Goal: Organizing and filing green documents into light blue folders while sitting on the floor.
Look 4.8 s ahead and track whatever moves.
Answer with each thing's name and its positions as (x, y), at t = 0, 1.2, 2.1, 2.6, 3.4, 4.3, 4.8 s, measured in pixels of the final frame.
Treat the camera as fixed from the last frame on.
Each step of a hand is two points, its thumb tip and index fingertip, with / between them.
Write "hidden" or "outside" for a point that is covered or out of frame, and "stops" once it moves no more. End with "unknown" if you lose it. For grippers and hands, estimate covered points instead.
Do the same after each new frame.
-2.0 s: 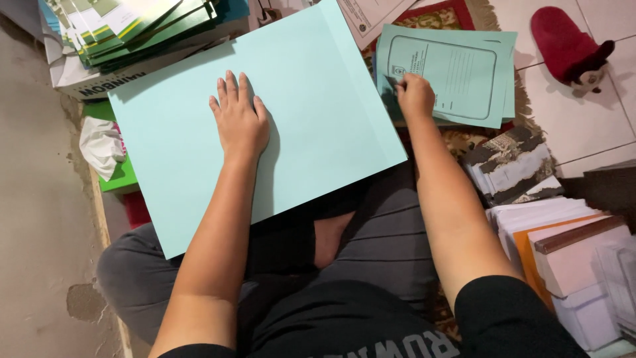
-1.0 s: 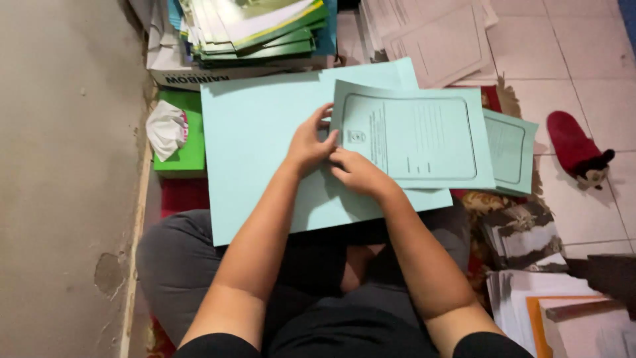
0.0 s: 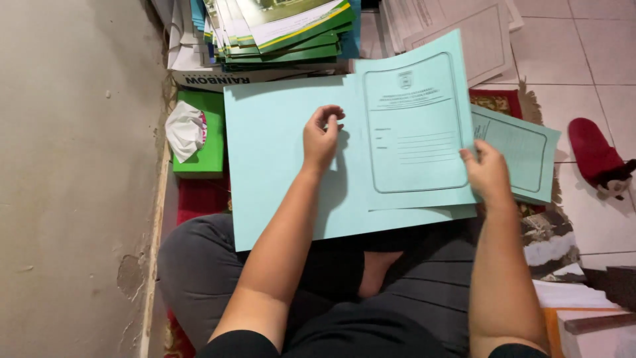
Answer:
light blue-green printed folder: (414, 127) (386, 141) (384, 144) (379, 140) (362, 157) (350, 147) (348, 149)
left hand: (333, 117)/(341, 109) (341, 169)/(332, 133) (342, 170)/(334, 134) (340, 166)/(333, 135) (195, 157)/(197, 111) (362, 123)/(348, 101) (363, 121)/(350, 97)
right hand: (457, 151)/(470, 144) (437, 169)/(450, 136) (428, 172)/(440, 139) (454, 133)/(427, 115) (334, 185)/(336, 149) (381, 156)/(390, 131) (443, 185)/(445, 148)

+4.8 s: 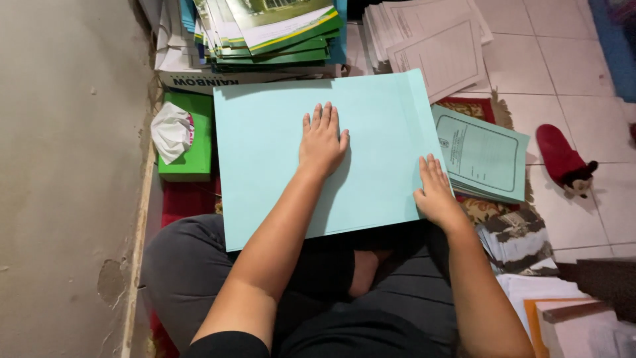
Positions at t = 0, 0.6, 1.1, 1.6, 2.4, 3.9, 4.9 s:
left hand: (347, 132)/(334, 110) (354, 140)/(337, 113) (356, 141)/(335, 114) (357, 142)/(336, 114) (348, 136)/(330, 112) (332, 146)/(328, 123) (312, 146)/(295, 125)
right hand: (421, 192)/(421, 159) (398, 149)/(406, 127) (397, 129)/(405, 107) (405, 162)/(412, 138) (402, 148)/(408, 126) (401, 167)/(410, 142) (379, 99)/(398, 84)

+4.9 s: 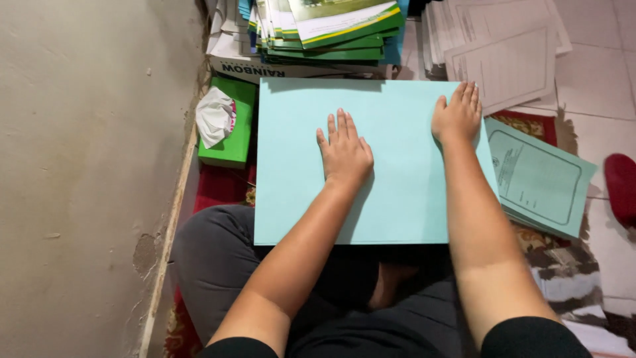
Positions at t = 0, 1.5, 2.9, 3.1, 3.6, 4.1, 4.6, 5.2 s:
left hand: (361, 140)/(347, 115) (374, 140)/(360, 114) (364, 165)/(358, 138) (360, 165)/(352, 140) (357, 169)/(350, 141) (359, 166)/(347, 139) (383, 102)/(374, 81) (395, 142)/(384, 114)
right hand: (440, 98)/(464, 84) (445, 148)/(467, 129) (433, 150)/(457, 128) (382, 185)/(390, 149) (352, 108)/(360, 88) (443, 144)/(460, 122) (449, 159)/(460, 130) (443, 161)/(458, 135)

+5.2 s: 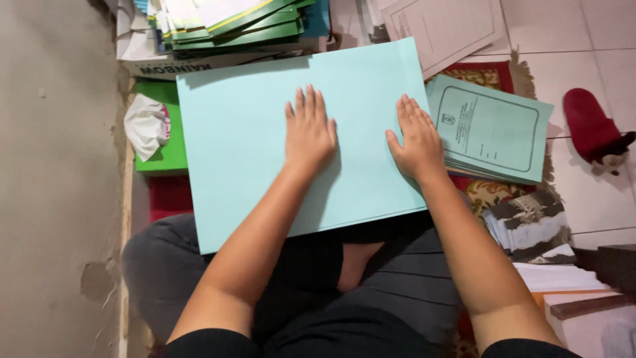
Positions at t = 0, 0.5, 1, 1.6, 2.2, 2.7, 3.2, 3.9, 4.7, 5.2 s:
light blue-green printed folder: (310, 142) (316, 147) (330, 153) (308, 157) stops
light blue-green printed folder: (489, 127) (489, 127) (489, 127) (483, 143) (486, 143) (443, 94) (398, 105) (391, 126) (373, 134) (360, 140)
left hand: (333, 122)/(317, 94) outside/(348, 331) (370, 301)/(359, 289) (365, 137)/(366, 137) (362, 136)/(363, 136) (397, 186)/(395, 133) (354, 136)/(356, 127) (337, 112)/(329, 92) (302, 149)/(302, 120) (305, 153)/(297, 120)
right hand: (387, 133)/(399, 102) (398, 131)/(403, 114) (415, 142)/(410, 139) (416, 165)/(422, 159) (447, 141)/(448, 142) (422, 117)/(425, 118) (391, 138)/(390, 135) (458, 142)/(457, 114) (418, 149)/(426, 115) (411, 159)/(418, 121)

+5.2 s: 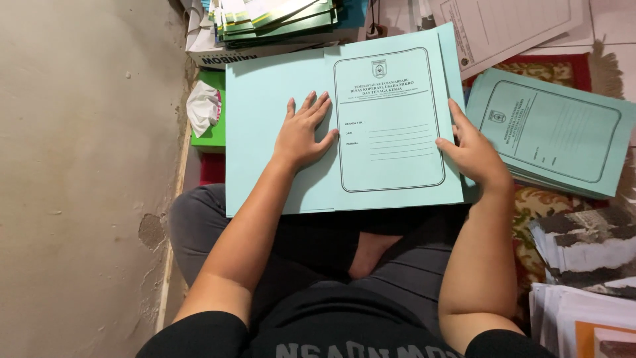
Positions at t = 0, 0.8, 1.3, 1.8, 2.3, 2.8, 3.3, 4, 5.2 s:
light blue-green printed folder: (392, 119) (393, 118) (393, 109) (357, 131) (342, 128) (345, 131) (350, 127) (342, 129) (343, 126)
left hand: (337, 131)/(332, 99) (341, 133)/(335, 99) (339, 125)/(339, 102) (259, 111)/(285, 95) (324, 100)/(323, 72) (347, 108)/(347, 89) (350, 108)/(347, 87) (348, 109)/(344, 83) (351, 104)/(345, 77)
right hand: (446, 141)/(458, 101) (436, 139)/(452, 109) (434, 114)/(428, 133) (333, 173)/(338, 134) (333, 164)/(338, 135) (355, 150)/(360, 124) (420, 136)/(443, 110) (405, 79)/(426, 51) (405, 50)/(425, 26)

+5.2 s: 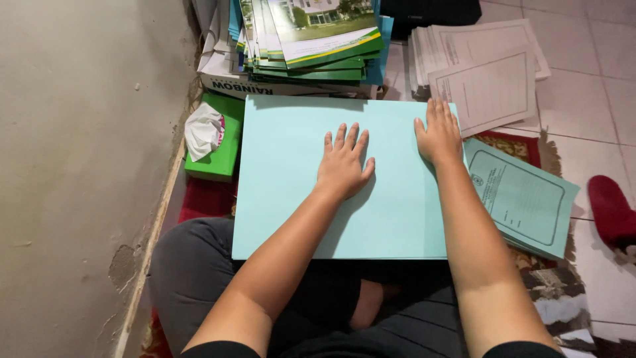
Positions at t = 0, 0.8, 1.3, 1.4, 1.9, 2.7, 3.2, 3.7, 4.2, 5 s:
left hand: (371, 160)/(366, 134) (370, 163)/(362, 134) (369, 161)/(360, 133) (369, 159)/(359, 132) (369, 159)/(356, 130) (365, 156)/(354, 129) (365, 156)/(354, 128) (364, 157)/(350, 127) (368, 158)/(356, 129) (370, 139)/(358, 116)
right hand: (416, 120)/(431, 103) (422, 156)/(438, 135) (417, 127)/(431, 106) (418, 141)/(433, 120) (421, 172)/(444, 150) (429, 155)/(448, 136) (432, 180)/(451, 158) (423, 110)/(440, 93) (426, 168)/(450, 148) (421, 167)/(447, 147)

